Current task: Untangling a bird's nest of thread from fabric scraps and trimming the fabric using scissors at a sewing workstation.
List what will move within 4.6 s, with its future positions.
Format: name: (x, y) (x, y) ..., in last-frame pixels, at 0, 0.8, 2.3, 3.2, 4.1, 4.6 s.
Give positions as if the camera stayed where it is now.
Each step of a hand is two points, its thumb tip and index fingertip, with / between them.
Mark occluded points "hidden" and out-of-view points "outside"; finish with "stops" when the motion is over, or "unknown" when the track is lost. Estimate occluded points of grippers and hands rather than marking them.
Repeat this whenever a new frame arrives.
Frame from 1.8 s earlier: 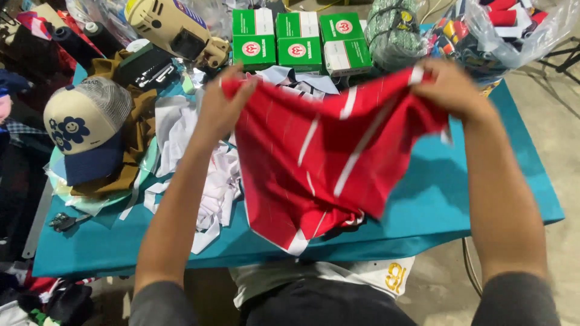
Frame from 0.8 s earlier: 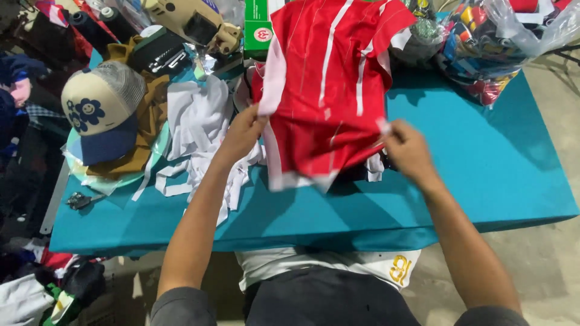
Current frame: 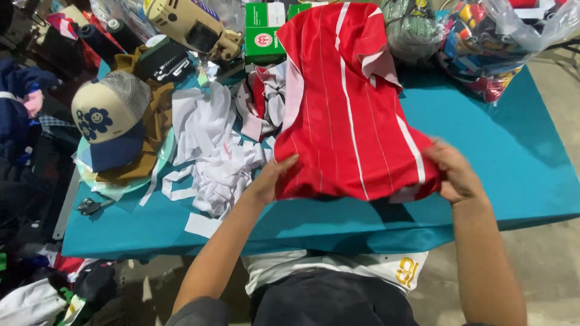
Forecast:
red fabric with white stripes: (344, 113) (373, 20) (349, 75) (349, 57) (350, 57) (346, 50)
large black scissors with white-wrapped handle: (393, 140) (393, 140) (395, 144) (358, 188) (345, 140) (330, 137)
left hand: (299, 157)/(301, 148) (279, 39)/(275, 21) (316, 118)/(316, 107) (341, 64)/(321, 59) (327, 79)/(322, 69) (302, 64)/(308, 59)
right hand: (425, 145)/(420, 141) (485, 34)/(507, 1) (400, 139)/(392, 141) (374, 225)/(353, 217) (349, 170)/(346, 178) (332, 175)/(332, 172)

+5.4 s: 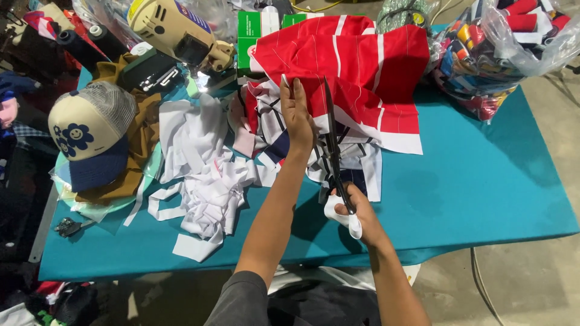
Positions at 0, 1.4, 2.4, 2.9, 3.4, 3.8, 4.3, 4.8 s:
large black scissors with white-wrapped handle: (335, 160) (334, 159) (342, 158) (340, 156) (340, 155) (339, 154) (347, 157) (350, 150)
left hand: (296, 90)/(293, 73) (297, 88)/(301, 74) (308, 91)/(309, 77) (309, 90)/(312, 77) (305, 89)/(309, 76) (306, 88)/(309, 75) (320, 90)/(321, 76) (327, 91)/(334, 82)

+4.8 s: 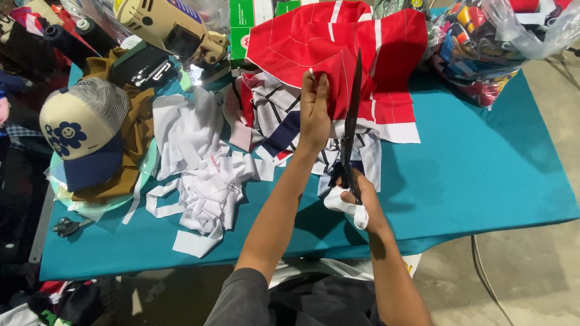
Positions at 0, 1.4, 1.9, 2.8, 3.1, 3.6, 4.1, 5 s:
red fabric with white stripes: (344, 60) (341, 60) (341, 61) (343, 61) (346, 62) (344, 66) (349, 69) (355, 75)
large black scissors with white-wrapped handle: (348, 141) (350, 140) (353, 140) (357, 143) (362, 156) (374, 169) (368, 168) (355, 202)
left hand: (323, 81)/(329, 71) (319, 85)/(328, 73) (321, 83)/(328, 74) (320, 84)/(327, 72) (324, 81)/(329, 72) (332, 94)/(332, 108) (317, 74)/(321, 80) (325, 108)/(326, 111)
right hand: (339, 193)/(336, 183) (338, 183)/(345, 188) (342, 184)/(350, 189) (351, 187)/(360, 193) (360, 202)/(361, 197) (384, 198)/(371, 199) (381, 201)/(363, 196) (377, 247)/(351, 233)

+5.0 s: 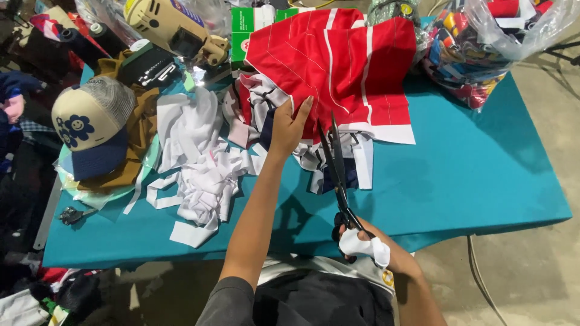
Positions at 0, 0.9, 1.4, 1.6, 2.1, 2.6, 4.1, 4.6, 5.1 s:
red fabric with white stripes: (339, 71) (332, 72) (333, 71) (334, 70) (334, 67) (332, 64) (329, 63) (329, 64) (324, 64)
large black scissors with white-wrapped handle: (341, 192) (330, 190) (332, 183) (330, 173) (331, 140) (323, 140) stops
left hand: (312, 101)/(313, 105) (310, 106)/(311, 114) (313, 108)/(316, 105) (306, 100)/(318, 103) (312, 91)/(321, 84) (310, 73)/(306, 98) (291, 81)/(306, 73) (288, 81)/(303, 75) (288, 79)/(301, 70)
right hand: (359, 233)/(337, 224) (345, 231)/(327, 222) (346, 223)/(329, 225) (328, 221)/(325, 225) (324, 186)/(325, 175) (318, 184)/(320, 177) (319, 186)/(320, 182) (315, 187)/(319, 185) (314, 187)/(320, 185)

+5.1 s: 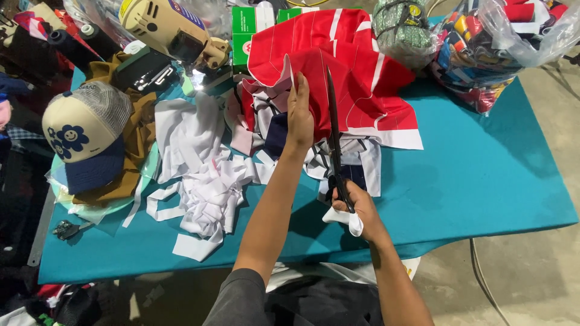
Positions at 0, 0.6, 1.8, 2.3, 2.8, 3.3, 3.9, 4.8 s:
large black scissors with white-wrapped handle: (335, 151) (336, 151) (352, 139) (350, 138) (350, 138) (349, 138) (349, 138) (361, 176)
left hand: (298, 87)/(313, 77) (298, 87)/(311, 78) (329, 86)/(350, 91) (325, 94)/(343, 98) (321, 88)/(340, 89) (321, 88)/(340, 79) (322, 97)/(335, 85) (295, 93)/(316, 86)
right hand: (327, 200)/(332, 197) (328, 199)/(335, 198) (344, 198)/(339, 183) (342, 196)/(338, 184) (334, 190)/(335, 187) (334, 188)/(337, 189) (334, 188)/(338, 192) (395, 207)/(354, 212)

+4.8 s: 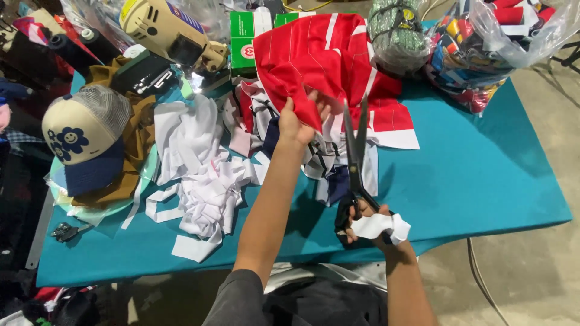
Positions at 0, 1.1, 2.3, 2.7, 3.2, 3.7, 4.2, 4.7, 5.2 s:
red fabric with white stripes: (331, 72) (332, 85) (340, 86) (334, 78) (327, 74) stops
large black scissors with white-wrapped handle: (355, 177) (363, 205) (338, 152) (328, 131) (321, 137) (324, 137) (327, 138) stops
left hand: (290, 96)/(310, 89) (312, 108)/(308, 106) (308, 101)/(328, 111) (299, 77)/(314, 64) (287, 64)/(291, 68) (273, 68)/(283, 66) (279, 71)/(288, 71) (292, 73)/(299, 92) (287, 74)/(290, 97)
right hand: (389, 206)/(349, 212) (388, 258)/(362, 253) (339, 202)/(334, 193) (331, 180)/(329, 172) (337, 182)/(328, 179) (343, 184)/(333, 186) (346, 187)/(329, 167) stops

